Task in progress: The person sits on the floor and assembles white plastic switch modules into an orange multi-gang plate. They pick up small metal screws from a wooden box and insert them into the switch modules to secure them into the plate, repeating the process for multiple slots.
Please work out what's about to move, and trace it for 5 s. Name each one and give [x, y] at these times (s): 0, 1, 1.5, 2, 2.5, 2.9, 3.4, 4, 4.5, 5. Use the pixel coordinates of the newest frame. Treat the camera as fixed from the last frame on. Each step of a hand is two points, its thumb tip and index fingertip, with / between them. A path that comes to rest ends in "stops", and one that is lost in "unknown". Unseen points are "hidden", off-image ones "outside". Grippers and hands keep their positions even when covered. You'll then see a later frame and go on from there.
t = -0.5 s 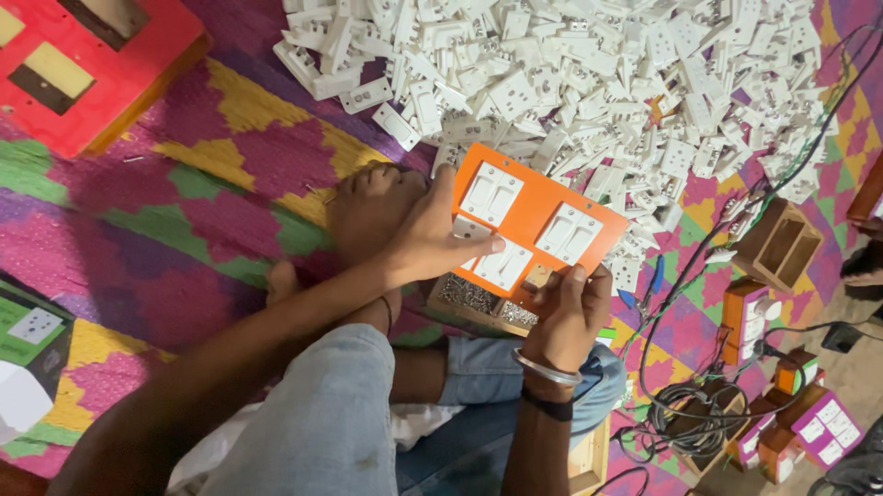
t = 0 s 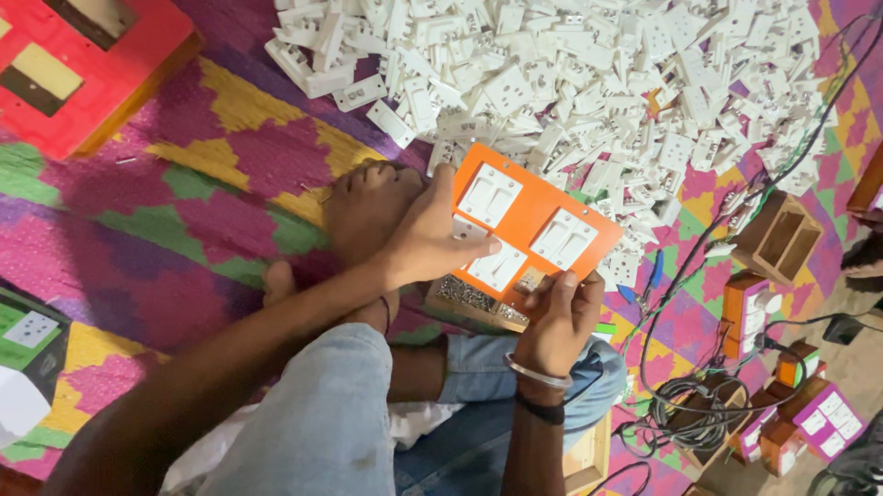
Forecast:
orange switch plate with white modules: [527, 230] [525, 230] [529, 230] [526, 229] [526, 227] [544, 216] [560, 235] [545, 260] [518, 238] [501, 218]
left hand: [495, 246]/[460, 184] [495, 246]/[461, 184] [495, 246]/[463, 183] [495, 240]/[463, 186] [490, 236]/[456, 182] [501, 265]/[473, 153] [501, 294]/[564, 288] [532, 293]/[583, 239] [484, 234]/[495, 222] [455, 222]/[444, 198]
right hand: [573, 272]/[570, 262] [573, 270]/[568, 264] [576, 272]/[571, 266] [574, 270]/[569, 266] [576, 268]/[570, 265] [604, 254]/[590, 248] [645, 245]/[625, 244] [716, 240]/[636, 228] [632, 209]/[616, 224] [514, 302]/[521, 295]

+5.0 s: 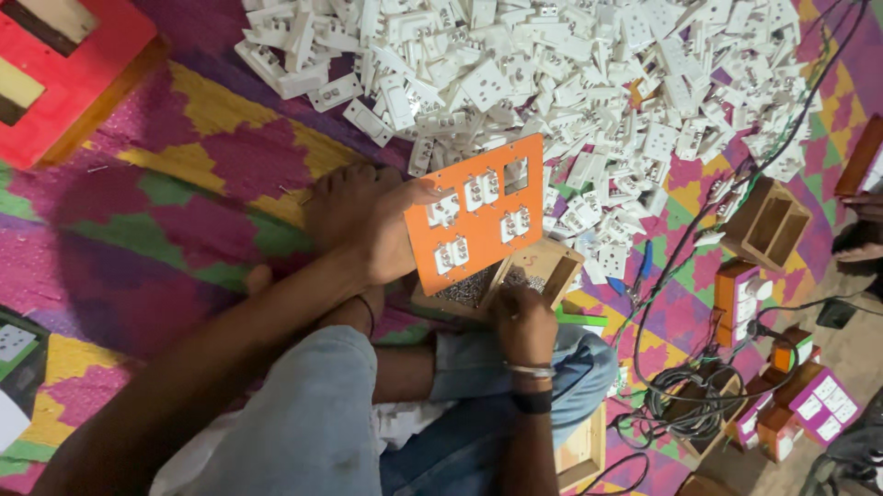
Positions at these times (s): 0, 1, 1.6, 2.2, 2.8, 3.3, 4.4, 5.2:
left hand: [431, 220]/[418, 196] [428, 221]/[398, 204] [434, 227]/[410, 205] [418, 207]/[390, 207] [425, 214]/[387, 200] [416, 216]/[398, 192] [429, 217]/[413, 191] [432, 207]/[414, 205]
right hand: [499, 299]/[505, 292] [509, 220]/[508, 216] [498, 212]/[502, 211] [488, 211]/[498, 209] [490, 205]/[495, 212] [479, 246]/[471, 221] [472, 236]/[474, 217] [501, 297]/[508, 283]

